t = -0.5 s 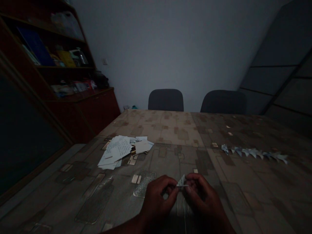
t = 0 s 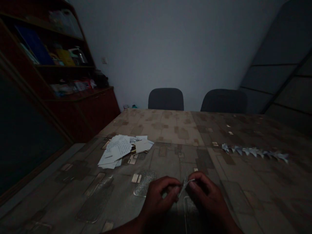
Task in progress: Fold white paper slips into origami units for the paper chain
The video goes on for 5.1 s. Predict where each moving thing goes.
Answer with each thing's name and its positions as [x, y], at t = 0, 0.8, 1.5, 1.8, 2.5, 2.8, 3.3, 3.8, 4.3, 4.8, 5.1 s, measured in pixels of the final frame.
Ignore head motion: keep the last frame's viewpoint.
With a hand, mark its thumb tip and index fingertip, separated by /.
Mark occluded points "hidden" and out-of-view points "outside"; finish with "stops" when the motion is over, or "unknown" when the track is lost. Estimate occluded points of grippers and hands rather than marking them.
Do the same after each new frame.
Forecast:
small folded white paper slip: [184, 186] [185, 187] [183, 188] [182, 188] [182, 189] [181, 192] [181, 191] [181, 192] [182, 188] stops
left hand: [179, 189]/[181, 190] [182, 197]/[183, 185] [180, 196]/[183, 185] [179, 194]/[184, 186] [182, 195]/[183, 199] [181, 197]/[181, 203] [182, 195]/[179, 200] [178, 195]/[179, 200] [176, 191]/[176, 194] [179, 191]/[179, 195] [176, 189]/[175, 195]
right hand: [190, 182]/[189, 186] [187, 187]/[188, 184] [187, 192]/[186, 189] [187, 191]/[185, 193] [185, 191]/[185, 191] [185, 189]/[187, 196] [188, 190]/[187, 194] [189, 192]/[188, 196] [191, 189]/[192, 193] [189, 191]/[189, 194] [194, 187]/[195, 193]

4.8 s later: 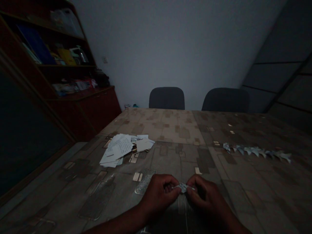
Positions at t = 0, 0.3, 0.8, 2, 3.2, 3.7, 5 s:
left hand: [179, 190]/[180, 193] [177, 188]/[176, 193] [179, 192]/[179, 198] [178, 185]/[177, 191] [178, 179]/[182, 184] [181, 184]/[180, 180] [178, 189]/[181, 179]
right hand: [190, 190]/[190, 193] [194, 186]/[195, 191] [187, 190]/[184, 186] [193, 182]/[194, 189] [190, 186]/[186, 187] [187, 189]/[184, 187] [187, 188]/[186, 191]

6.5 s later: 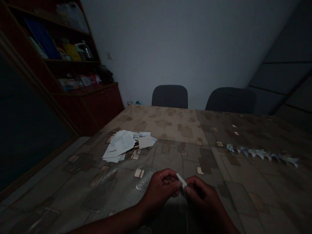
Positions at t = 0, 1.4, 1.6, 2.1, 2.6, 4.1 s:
small folded white paper slip: [182, 181] [183, 184] [182, 182] [183, 184] [184, 183] [183, 188]
left hand: [183, 182]/[180, 183] [185, 187]/[183, 185] [184, 182]/[181, 183] [185, 183]/[181, 182] [186, 188]/[181, 181] [181, 179]/[178, 185]
right hand: [185, 187]/[183, 191] [189, 186]/[190, 194] [190, 187]/[190, 190] [187, 188]/[187, 191] [190, 185]/[188, 188] [187, 186]/[188, 194]

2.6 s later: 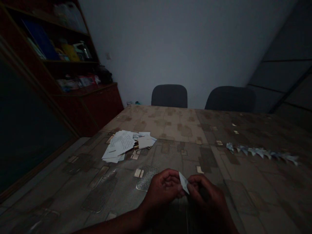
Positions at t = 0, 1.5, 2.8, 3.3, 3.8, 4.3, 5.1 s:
left hand: [186, 188]/[181, 181] [181, 178]/[177, 184] [182, 179]/[179, 176] [183, 179]/[179, 179] [181, 177]/[178, 179] [184, 185]/[181, 178] [181, 185]/[179, 173]
right hand: [190, 185]/[188, 188] [187, 186]/[188, 193] [188, 187]/[189, 192] [187, 189]/[187, 188] [187, 190]/[186, 190] [188, 188]/[187, 190] [188, 189]/[187, 195]

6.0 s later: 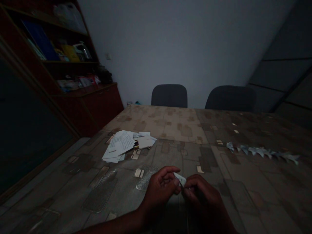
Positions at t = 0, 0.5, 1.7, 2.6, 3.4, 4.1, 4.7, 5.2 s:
small folded white paper slip: [180, 179] [180, 181] [181, 189] [183, 191] [184, 189] [185, 185] [190, 178] [186, 183]
left hand: [180, 182]/[179, 173] [180, 187]/[180, 173] [182, 197]/[181, 164] [176, 193]/[179, 194] [182, 191]/[182, 192] [184, 188]/[179, 188] [186, 184]/[183, 180] [183, 184]/[180, 185]
right hand: [187, 189]/[187, 196] [185, 188]/[187, 190] [184, 193]/[184, 189] [189, 189]/[188, 194] [189, 186]/[189, 193] [190, 183]/[192, 191] [197, 176]/[198, 183] [191, 184]/[192, 189]

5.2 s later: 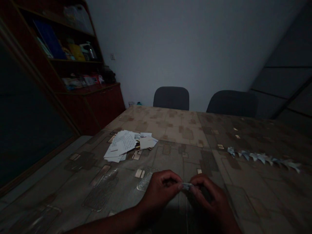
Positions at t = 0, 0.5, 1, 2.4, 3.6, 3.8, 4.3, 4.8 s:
left hand: [184, 186]/[181, 188] [181, 187]/[181, 185] [182, 185]/[179, 184] [182, 189]/[180, 191] [184, 186]/[179, 190] [185, 187]/[179, 191] [185, 187]/[178, 190] [183, 190]/[179, 194]
right hand: [192, 187]/[192, 192] [192, 187]/[192, 193] [191, 187]/[192, 192] [191, 190]/[191, 195] [191, 185]/[190, 183] [189, 186]/[188, 192] stops

